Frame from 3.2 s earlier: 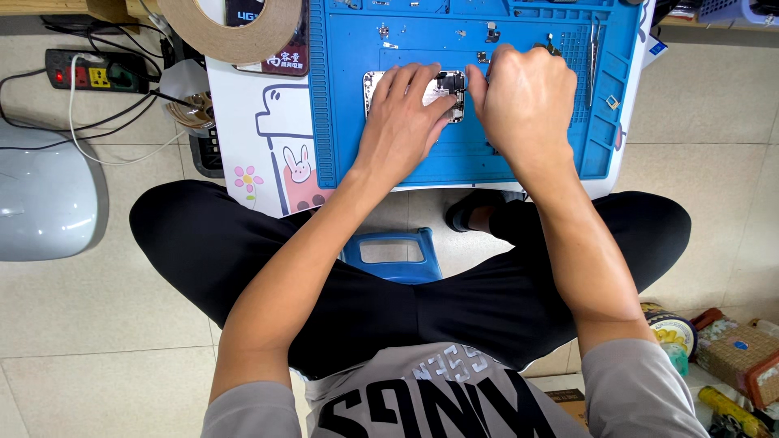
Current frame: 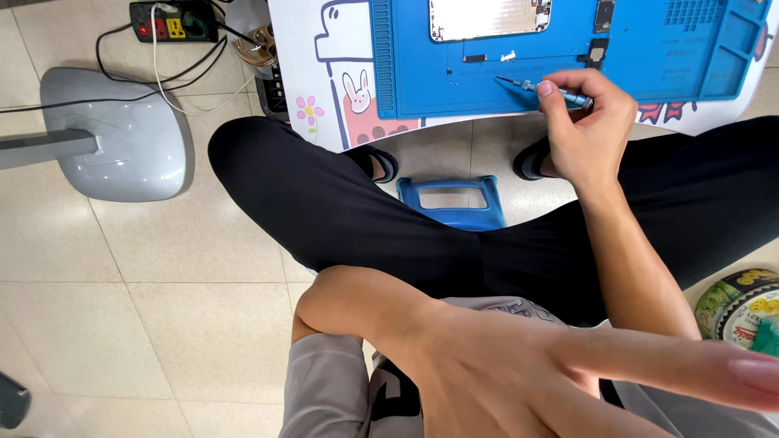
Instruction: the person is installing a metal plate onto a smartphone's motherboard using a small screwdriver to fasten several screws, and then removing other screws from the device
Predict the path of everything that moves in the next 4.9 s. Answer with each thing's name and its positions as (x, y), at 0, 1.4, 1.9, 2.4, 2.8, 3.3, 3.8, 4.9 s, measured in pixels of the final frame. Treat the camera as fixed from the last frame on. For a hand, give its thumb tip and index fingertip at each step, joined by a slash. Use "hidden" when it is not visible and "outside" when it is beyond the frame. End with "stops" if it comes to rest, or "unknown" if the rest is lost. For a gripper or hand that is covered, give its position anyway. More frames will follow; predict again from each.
blue precision screwdriver: (548, 92) (541, 94) (553, 93) (546, 95) (548, 96) (548, 90) outside outside
right hand: (546, 83)/(542, 82) (542, 81)/(537, 82) (549, 85)/(545, 87) (546, 87)/(542, 87) (544, 86)/(540, 87) (547, 81)/(543, 81) outside outside

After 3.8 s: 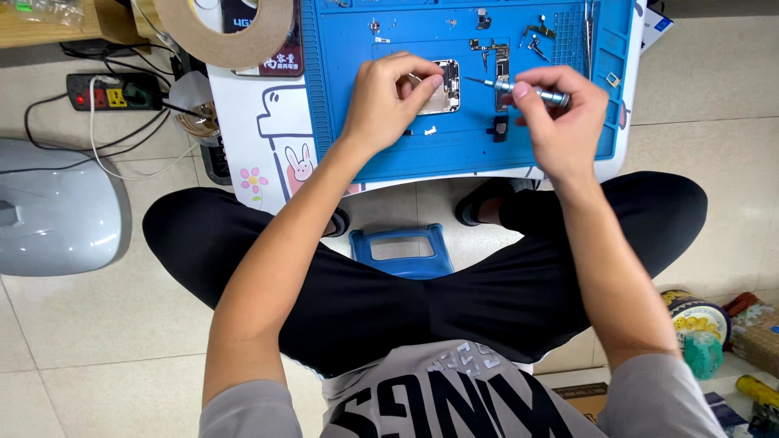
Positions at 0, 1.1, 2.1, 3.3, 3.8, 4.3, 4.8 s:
blue precision screwdriver: (521, 90) (524, 65) (537, 70) (520, 78) (519, 82) (521, 78) (522, 77)
left hand: (436, 80)/(441, 78) (448, 69)/(453, 60) (466, 103)/(463, 99) stops
right hand: (517, 86)/(514, 81) (518, 63)/(517, 57) (544, 63)/(585, 24) (519, 75)/(561, 29) (518, 81)/(557, 44) (523, 74)/(567, 30) (528, 69)/(571, 27)

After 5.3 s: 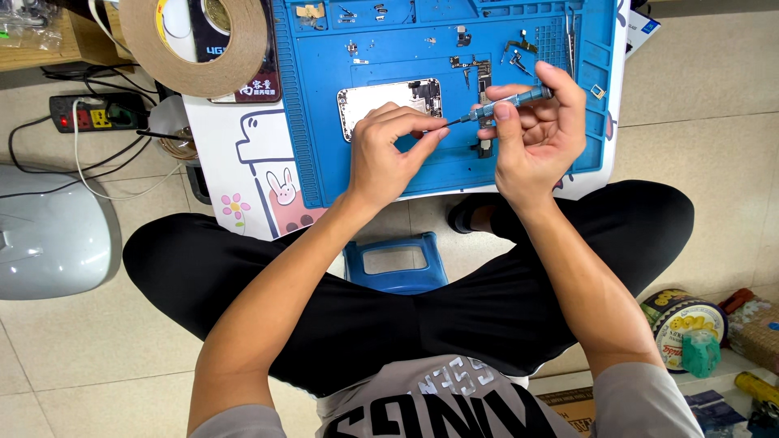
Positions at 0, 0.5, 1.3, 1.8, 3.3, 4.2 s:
blue precision screwdriver: (499, 106) (497, 99) (461, 98) (457, 100) hidden hidden
left hand: (447, 128)/(444, 125) (439, 125)/(435, 109) (423, 130)/(423, 111) (422, 132)/(427, 103) (421, 130)/(429, 102) (414, 131)/(419, 87)
right hand: (503, 101)/(541, 68) (504, 91)/(541, 58) (465, 91)/(477, 63) (460, 93)/(473, 65) (436, 93)/(460, 93) (441, 99)/(456, 86)

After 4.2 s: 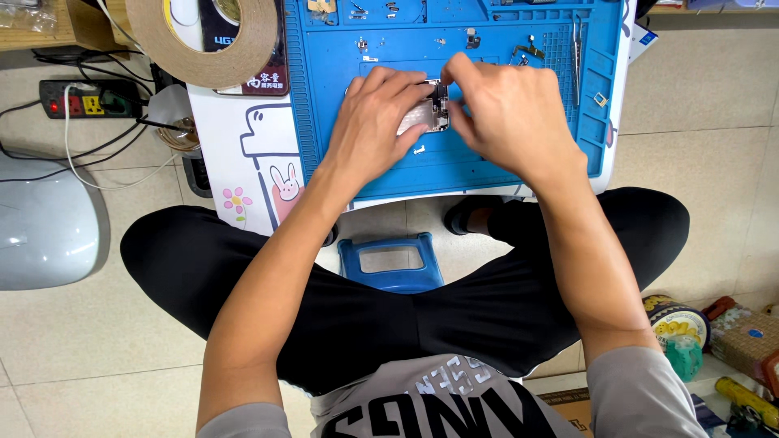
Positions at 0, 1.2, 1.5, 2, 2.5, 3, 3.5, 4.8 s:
left hand: (423, 130)/(431, 85) (414, 112)/(419, 99) (414, 131)/(421, 109) (416, 134)/(423, 104) (420, 130)/(435, 104) (422, 129)/(435, 108) (421, 131)/(437, 104) (413, 134)/(424, 109)
right hand: (454, 98)/(469, 86) (462, 101)/(470, 95) (458, 98)/(468, 100) (477, 94)/(477, 104) (444, 87)/(466, 86) (455, 105)/(464, 95) (438, 98)/(467, 101) (466, 101)/(469, 94)

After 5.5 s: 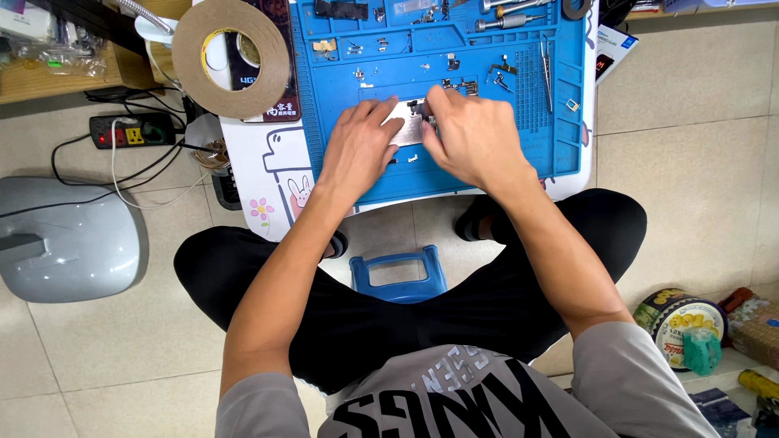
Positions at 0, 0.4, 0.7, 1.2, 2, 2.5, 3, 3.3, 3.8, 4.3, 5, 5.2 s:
blue precision screwdriver: hidden hidden hidden hidden (533, 85) (441, 117) (438, 115) (479, 118) (486, 146) (419, 161) (414, 160) (428, 146)
left hand: (391, 147)/(400, 124) (389, 150)/(399, 116) (388, 149)/(398, 119) (388, 147)/(395, 123) (380, 143)/(412, 117) (381, 139)/(410, 118) (382, 136)/(409, 117) (384, 135)/(400, 119) (380, 130)/(397, 122) (380, 129)/(392, 123) (371, 129)/(393, 122) (383, 130)/(400, 118)
right hand: (431, 115)/(439, 118) (442, 116)/(451, 112) (445, 110)/(456, 109) (437, 107)/(460, 109) (535, 76)/(518, 86) (439, 122)/(432, 110) (438, 123)/(436, 111) (469, 110)/(454, 124) (483, 126)/(467, 156) (427, 166)/(414, 153) (429, 162)/(423, 153) (430, 153)/(426, 141)

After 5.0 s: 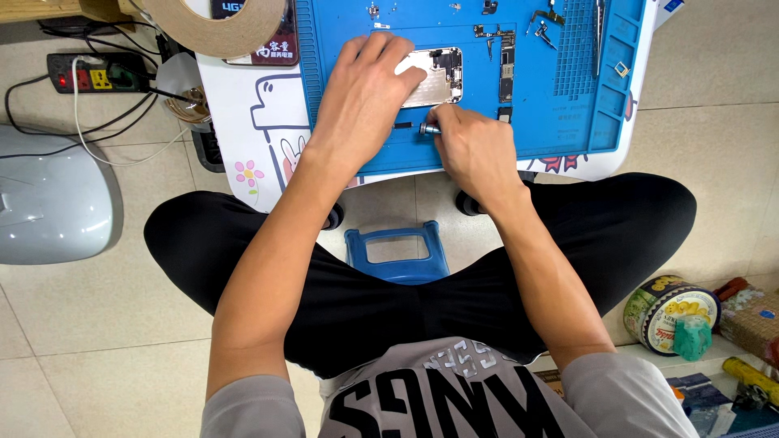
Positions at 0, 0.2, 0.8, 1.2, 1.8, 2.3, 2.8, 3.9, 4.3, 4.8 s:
blue precision screwdriver: (431, 129) (449, 114) (499, 97) (488, 95) (491, 95) (490, 70) (479, 68) (489, 64) (477, 70) (472, 71)
left hand: (383, 88)/(411, 80) (398, 90)/(420, 76) (459, 78)/(465, 75) (464, 88)/(471, 94) (464, 92)/(471, 95) (433, 65)/(437, 54) (416, 88)/(444, 73) (419, 95)/(449, 71) (418, 93)/(454, 66) (419, 92)/(449, 71)
right hand: (447, 132)/(441, 122) (451, 123)/(447, 107) (467, 86)/(468, 82) (483, 88)/(471, 81) (475, 94)/(466, 86) (468, 82)/(465, 71) (451, 82)/(458, 67) (470, 74)/(474, 65) (461, 79)/(460, 70) (466, 79)/(463, 66)

